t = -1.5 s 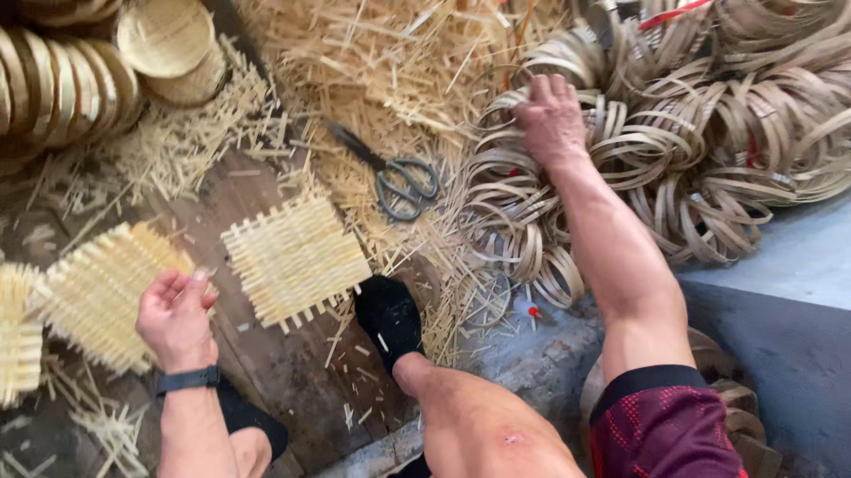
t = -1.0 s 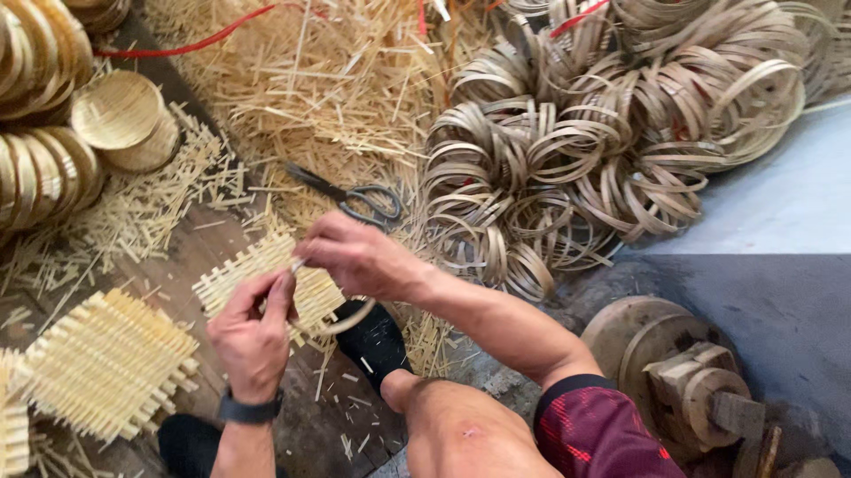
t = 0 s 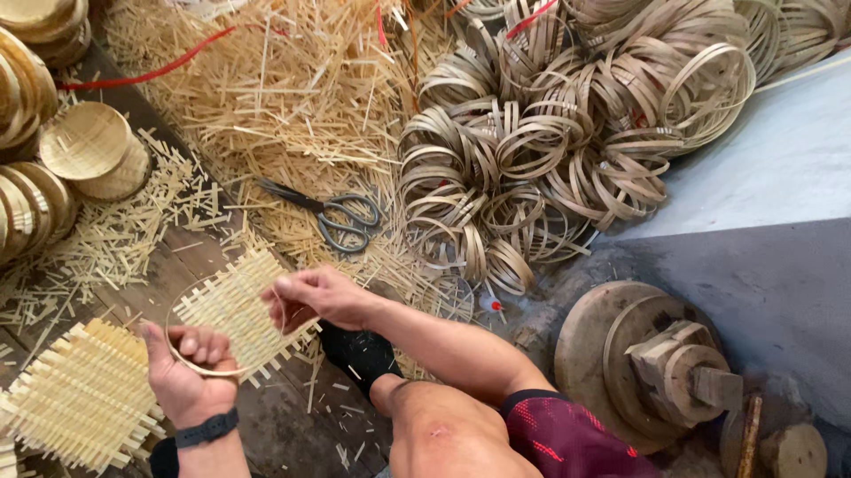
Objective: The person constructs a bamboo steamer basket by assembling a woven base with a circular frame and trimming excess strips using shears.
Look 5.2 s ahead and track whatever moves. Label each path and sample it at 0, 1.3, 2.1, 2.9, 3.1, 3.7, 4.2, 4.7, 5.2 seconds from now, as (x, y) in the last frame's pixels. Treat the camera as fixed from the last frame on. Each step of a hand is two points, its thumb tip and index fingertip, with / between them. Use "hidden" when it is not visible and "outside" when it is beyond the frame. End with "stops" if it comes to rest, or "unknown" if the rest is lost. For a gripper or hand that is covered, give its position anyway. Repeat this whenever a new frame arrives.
woven bamboo mat: (243, 313) (243, 313) (243, 313) (243, 313) (243, 313) (277, 298) (272, 302) (275, 295) (253, 303)
thin bamboo ring: (237, 339) (277, 302) (276, 300) (278, 290) (283, 301) (285, 300) (277, 304) (277, 296) (256, 305)
left hand: (145, 321)/(183, 335) (236, 323)/(234, 321) (240, 316)/(227, 310) (242, 308)/(233, 304) (251, 317)/(244, 316) (261, 272)/(260, 265) (255, 268)/(253, 268) (264, 271)/(255, 262) (287, 338)/(273, 327)
right hand: (276, 288)/(265, 301) (288, 276)/(297, 268) (304, 268)/(300, 267) (305, 267)/(303, 261) (306, 279)/(307, 267) (290, 331)/(305, 337) (274, 276)/(288, 272) (288, 261)/(297, 262) (362, 243)/(382, 238)

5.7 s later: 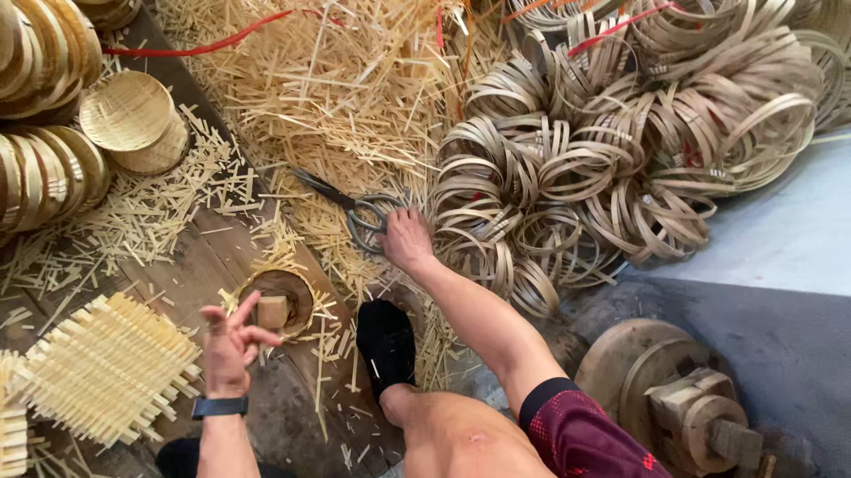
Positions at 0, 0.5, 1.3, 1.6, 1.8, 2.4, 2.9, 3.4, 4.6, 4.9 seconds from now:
large metal shears: (355, 207) (359, 213) (341, 284) (326, 282) (338, 269) (327, 257) (330, 257) (321, 258) stops
left hand: (217, 304)/(258, 311) (287, 299)/(252, 275) (293, 297)/(256, 284) (294, 295)/(257, 284) (296, 296)/(260, 282) (289, 311)/(278, 276) (292, 308)/(260, 289) (300, 300)/(249, 291) (302, 308)/(278, 285) (292, 311)/(265, 288)
right hand: (380, 239)/(393, 214) (392, 239)/(390, 216) (365, 302)/(385, 269) (368, 290)/(382, 264) (378, 267)/(390, 251) (367, 245)/(377, 231) (370, 247)/(384, 235) (362, 245)/(374, 231) stops

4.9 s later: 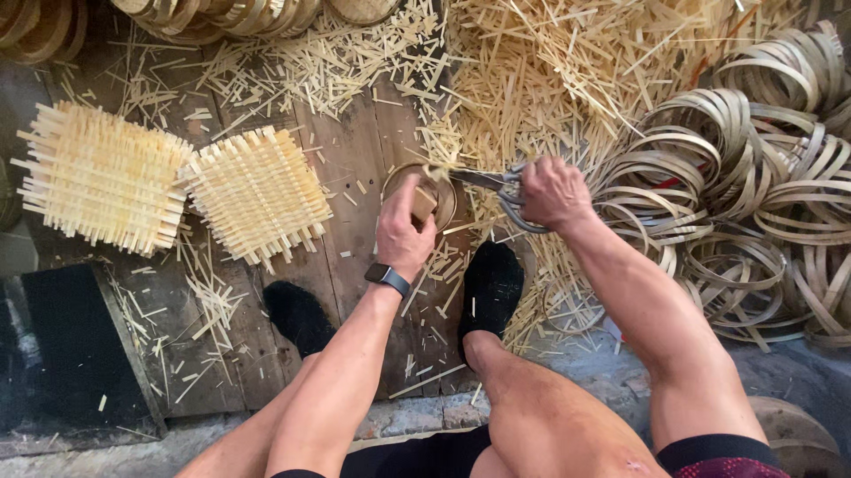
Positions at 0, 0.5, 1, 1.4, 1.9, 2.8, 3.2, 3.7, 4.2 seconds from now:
large metal shears: (497, 183) (492, 186) (529, 155) (533, 145) stops
woven bamboo mat: (419, 197) (420, 201) (423, 208) (433, 223) (425, 198) (418, 188) (424, 185) outside outside
thin bamboo ring: (419, 198) (420, 203) (423, 208) (433, 223) (425, 198) (418, 188) (424, 185) outside outside
round wooden mold with block handle: (422, 202) (421, 206) (423, 212) (435, 228) (424, 199) (417, 200) (425, 198) (447, 201) (423, 209)
left hand: (432, 217)/(421, 184) (411, 226)/(428, 196) (426, 206)/(416, 178) (426, 196)/(422, 186) (396, 198)/(403, 198) (397, 207)/(395, 192) (397, 184)/(405, 173) outside (405, 187)/(407, 193)
right hand: (521, 189)/(537, 177) (516, 197)/(538, 181) (536, 189)/(562, 168) (456, 204)/(462, 202) (452, 201)/(450, 209) (443, 195)/(449, 190) (420, 198)/(430, 214) (468, 196)/(457, 219) (460, 193)/(434, 197)

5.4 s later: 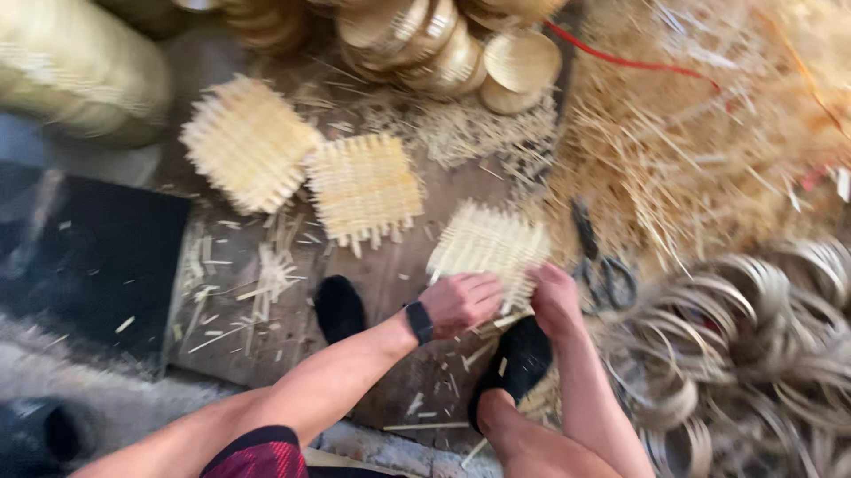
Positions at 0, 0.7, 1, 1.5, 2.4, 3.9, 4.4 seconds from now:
woven bamboo mat: (488, 252) (485, 259) (482, 260) (488, 257) (515, 254) stops
thin bamboo ring: hidden hidden hidden hidden (638, 308) (546, 276) (545, 284)
left hand: (496, 311)/(496, 299) (450, 263)/(445, 256) (451, 263)/(444, 254) (449, 261)/(446, 249) (555, 247)/(564, 294) (524, 203)/(521, 221) (538, 212)/(524, 229)
right hand: (530, 265)/(518, 268) (511, 274)/(518, 270) (506, 273)/(516, 274) (515, 268)/(532, 265) (681, 333)/(684, 338) (622, 247)/(581, 262) (588, 228)/(604, 275)

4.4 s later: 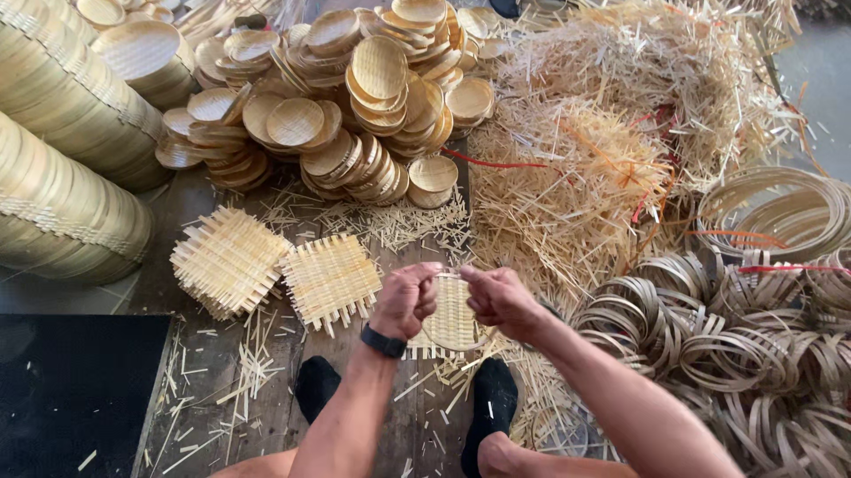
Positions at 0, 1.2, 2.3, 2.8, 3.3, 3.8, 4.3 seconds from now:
woven bamboo mat: (448, 319) (448, 319) (448, 319) (432, 294) (436, 299) stops
thin bamboo ring: (452, 312) (422, 310) (427, 301) (431, 303) (435, 304) (433, 308) (430, 310)
left hand: (433, 262)/(426, 275) (398, 304)/(394, 303) (403, 291)/(398, 289) (424, 272)/(424, 270) (440, 270)/(440, 275) (447, 273)/(438, 274) (444, 276)/(437, 282)
right hand: (469, 265)/(489, 294) (449, 304)/(453, 300) (450, 295)/(457, 291) (447, 292)/(451, 305) (422, 318)/(417, 334) (430, 317)/(421, 332) (452, 290)/(456, 298)

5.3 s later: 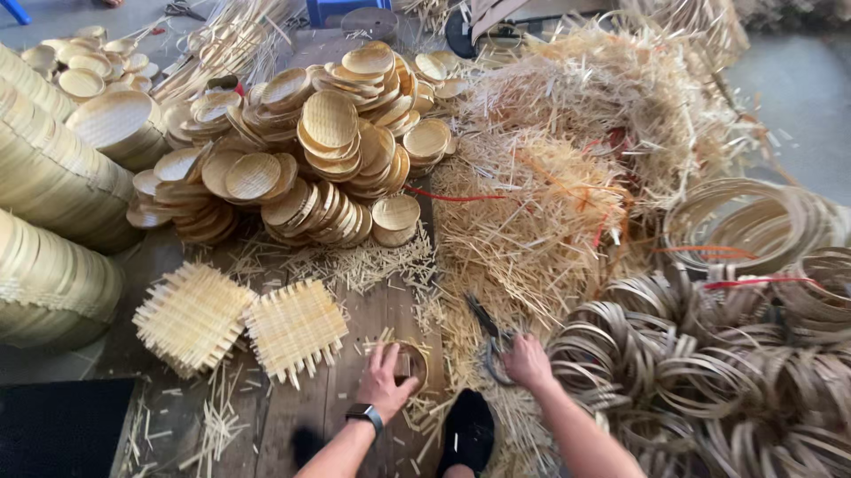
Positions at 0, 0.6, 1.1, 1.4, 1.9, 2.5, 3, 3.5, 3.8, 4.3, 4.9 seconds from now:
large metal shears: (493, 339) (495, 365) (481, 376) (459, 365) (463, 349) (455, 345) (454, 344) (462, 346) (459, 346) stops
round wooden mold with block handle: (404, 365) (415, 333) (407, 339) (407, 342) (406, 340) (410, 343) (408, 343) (401, 341) (406, 339) (405, 343) (407, 347)
woven bamboo mat: (402, 364) (412, 331) (404, 338) (406, 341) (403, 338) (408, 340) (407, 340) (403, 338) (406, 337) (407, 341) (408, 345)
thin bamboo ring: (403, 366) (413, 333) (406, 339) (406, 342) (405, 341) (409, 343) (407, 343) (402, 341) (406, 339) (406, 342) (407, 346)
left hand: (409, 381)/(398, 349) (416, 349)/(414, 319) (420, 347)/(399, 327) (420, 353)/(404, 330) (414, 351)/(403, 325) (409, 359)/(418, 335) (413, 356)/(408, 328) (415, 358)/(407, 329) (413, 357)/(416, 333) (409, 356)/(409, 331) (414, 354)/(418, 334)
right hand: (502, 354)/(514, 343) (490, 377)/(509, 384) (470, 392)/(496, 381) (470, 385)/(484, 371) (475, 358)/(489, 349) (467, 359)/(481, 343) (469, 358)/(481, 345) (475, 351)/(483, 338) (475, 355)/(482, 342) (482, 352)/(486, 341) (461, 356)/(478, 337)

